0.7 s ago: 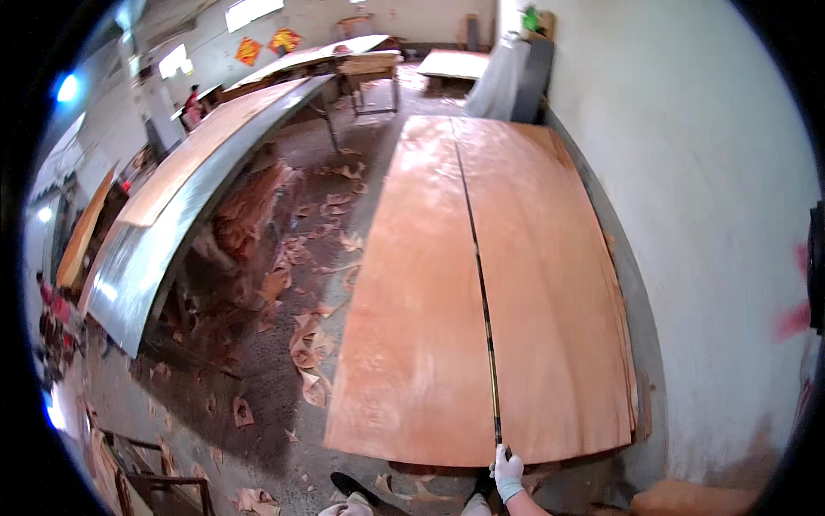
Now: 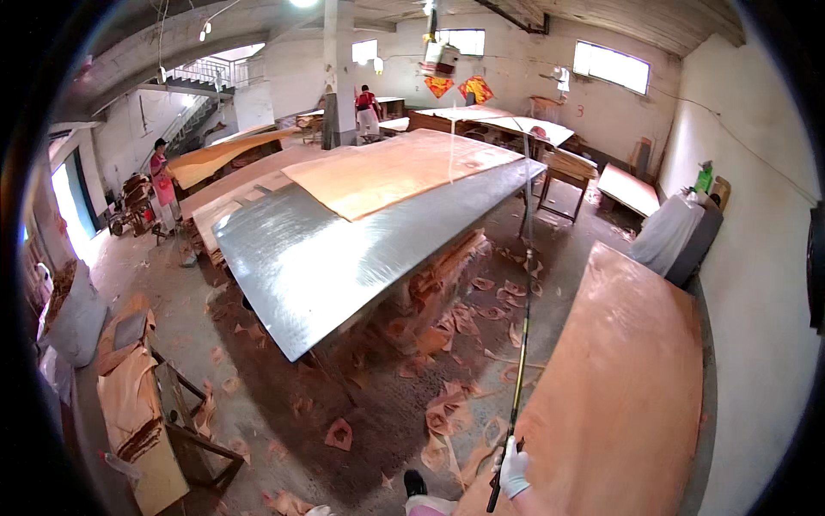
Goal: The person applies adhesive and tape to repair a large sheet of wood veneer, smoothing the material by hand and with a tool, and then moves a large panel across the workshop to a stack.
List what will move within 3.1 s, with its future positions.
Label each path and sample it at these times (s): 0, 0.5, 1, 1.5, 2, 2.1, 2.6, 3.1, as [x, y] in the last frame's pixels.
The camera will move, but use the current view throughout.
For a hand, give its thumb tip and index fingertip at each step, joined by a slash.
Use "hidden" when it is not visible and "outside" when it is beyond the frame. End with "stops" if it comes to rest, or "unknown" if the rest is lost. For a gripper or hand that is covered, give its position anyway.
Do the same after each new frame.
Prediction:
long black and gold rod: [525, 335] [387, 245] [354, 232] [325, 230] [316, 224] stops
thin wood veneer sheet: [400, 168] [400, 168] [400, 168] [400, 168] [386, 183] [386, 184] [390, 180] [395, 173]
small dark knife: hidden [361, 380] [387, 274] [363, 232] [361, 206] [359, 209] [365, 187] [377, 182]
left hand: [327, 507]/[327, 502] [344, 385]/[342, 383] [320, 354]/[317, 363] [329, 323]/[331, 331] [335, 311]/[337, 317] [334, 309]/[337, 316] [331, 317]/[333, 324] [328, 328]/[329, 336]
right hand: [513, 436]/[501, 447] [358, 360]/[358, 378] [380, 276]/[381, 279] [362, 231]/[367, 223] [352, 208]/[357, 202] [352, 207]/[354, 211] [357, 189]/[358, 192] [366, 187]/[364, 185]

